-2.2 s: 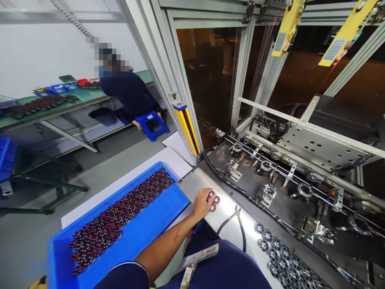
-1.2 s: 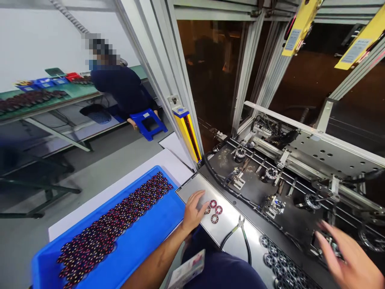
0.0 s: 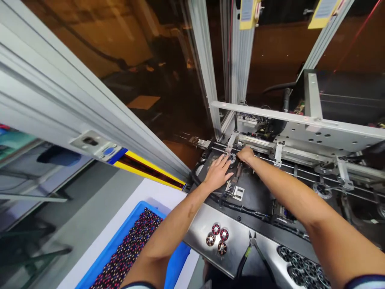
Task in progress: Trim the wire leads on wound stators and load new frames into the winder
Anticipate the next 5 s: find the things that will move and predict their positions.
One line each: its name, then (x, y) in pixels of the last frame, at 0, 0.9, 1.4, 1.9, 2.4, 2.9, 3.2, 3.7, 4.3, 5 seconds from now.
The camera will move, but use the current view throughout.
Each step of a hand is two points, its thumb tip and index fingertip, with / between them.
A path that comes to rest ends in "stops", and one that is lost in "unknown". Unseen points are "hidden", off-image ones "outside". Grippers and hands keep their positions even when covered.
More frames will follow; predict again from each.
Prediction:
left hand: (232, 173)/(231, 161) (228, 171)/(230, 158) (266, 187)/(264, 177) (270, 191)/(273, 175) (266, 192)/(272, 175) (271, 190)/(274, 174) (332, 224)/(335, 194) (325, 216)/(327, 194) (319, 217)/(325, 197) (369, 235)/outside

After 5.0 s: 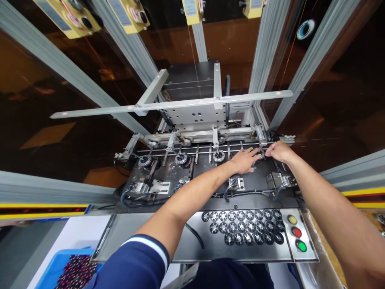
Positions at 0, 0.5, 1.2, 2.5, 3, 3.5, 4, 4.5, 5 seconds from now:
copper-wound stator: (139, 241) (139, 241) (139, 241) (139, 241) (136, 243) outside outside outside outside
left hand: (250, 171)/(260, 156) (250, 170)/(261, 157) (249, 169)/(261, 156) (130, 256)/(124, 240) (143, 239)/(122, 234) outside outside outside outside

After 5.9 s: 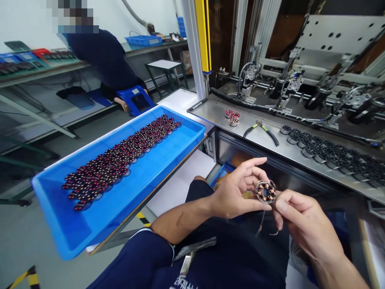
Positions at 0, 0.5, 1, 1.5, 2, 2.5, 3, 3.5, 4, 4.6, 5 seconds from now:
copper-wound stator: (266, 191) (266, 191) (265, 197) (267, 205) (265, 205) (263, 202) (264, 204) (264, 206) (266, 207) (273, 210) (272, 206)
left hand: (271, 215)/(267, 160) (274, 209)/(275, 181) (273, 216)/(273, 188) (275, 218)/(280, 197) (272, 221)/(277, 198) (270, 220)/(272, 194) (268, 222)/(274, 197) (267, 221)/(274, 199) (274, 231)/(278, 205) (280, 237)/(285, 200) (283, 232)/(276, 196)
right hand: (275, 202)/(277, 218) (264, 206)/(263, 211) (277, 209)/(278, 212) (284, 203)/(276, 207) (288, 199)/(282, 201) (279, 213)/(280, 218) (283, 219)/(283, 221) (277, 222)/(280, 224) (277, 226)/(290, 212) (280, 223)/(288, 222) (282, 214)/(283, 215)

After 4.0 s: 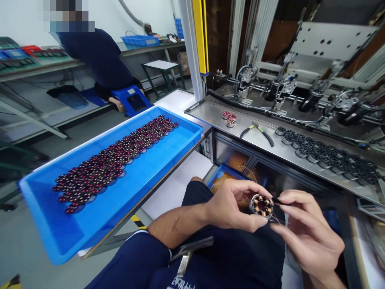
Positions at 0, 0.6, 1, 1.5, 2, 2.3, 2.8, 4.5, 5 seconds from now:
copper-wound stator: (262, 206) (268, 208) (267, 204) (268, 199) (269, 201) (270, 206) (272, 210) (272, 204) (272, 199)
left hand: (268, 228)/(272, 203) (274, 233)/(278, 198) (277, 229)/(270, 194) (262, 201)/(270, 193) (258, 208)/(258, 198) (266, 209)/(269, 205) (272, 227)/(271, 199) (260, 225)/(260, 196) (259, 222)/(269, 196)
right hand: (272, 224)/(283, 209) (275, 221)/(282, 219) (276, 212)/(277, 212) (277, 210)/(278, 209) (282, 207)/(281, 211) (282, 217)/(282, 213) (277, 206)/(273, 216) (289, 215)/(286, 213) unknown

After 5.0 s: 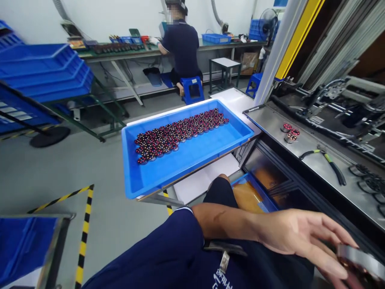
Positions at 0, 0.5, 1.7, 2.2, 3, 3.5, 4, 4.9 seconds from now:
copper-wound stator: (361, 265) (362, 265) (371, 267) (362, 245) (351, 262) (336, 256) (345, 279) (273, 189)
left hand: (332, 282)/(349, 255) (355, 261)/(364, 271) (354, 279)/(350, 248) (359, 272)/(363, 239) outside/(365, 256) outside/(372, 262) outside/(368, 288) (277, 193)/(279, 184)

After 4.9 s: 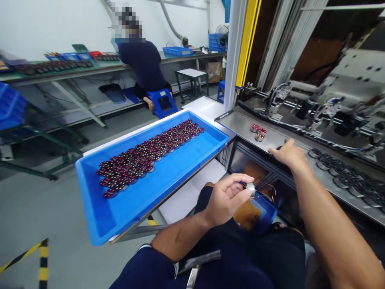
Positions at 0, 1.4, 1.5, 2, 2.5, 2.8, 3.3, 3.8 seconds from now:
copper-wound stator: (249, 189) (279, 208) (279, 208) (282, 213) (284, 216) (285, 220) (290, 228) (289, 222)
green and black wire cutters: (282, 147) (289, 243) (290, 244) (290, 246) (291, 248) (292, 247) (297, 240) (310, 267)
left hand: (253, 192)/(253, 183) (290, 225)/(283, 201) (290, 225)/(283, 201) (287, 220)/(286, 208) (288, 225)/(292, 216) (287, 229)/(293, 218) (292, 240)/(296, 225) (287, 236)/(298, 227)
right hand: (267, 149)/(288, 144) (284, 263)/(287, 232) (284, 263)/(286, 232) (288, 264)/(291, 234) (289, 263)/(291, 236) (288, 262)/(292, 233) (294, 261)/(298, 232) outside/(301, 257)

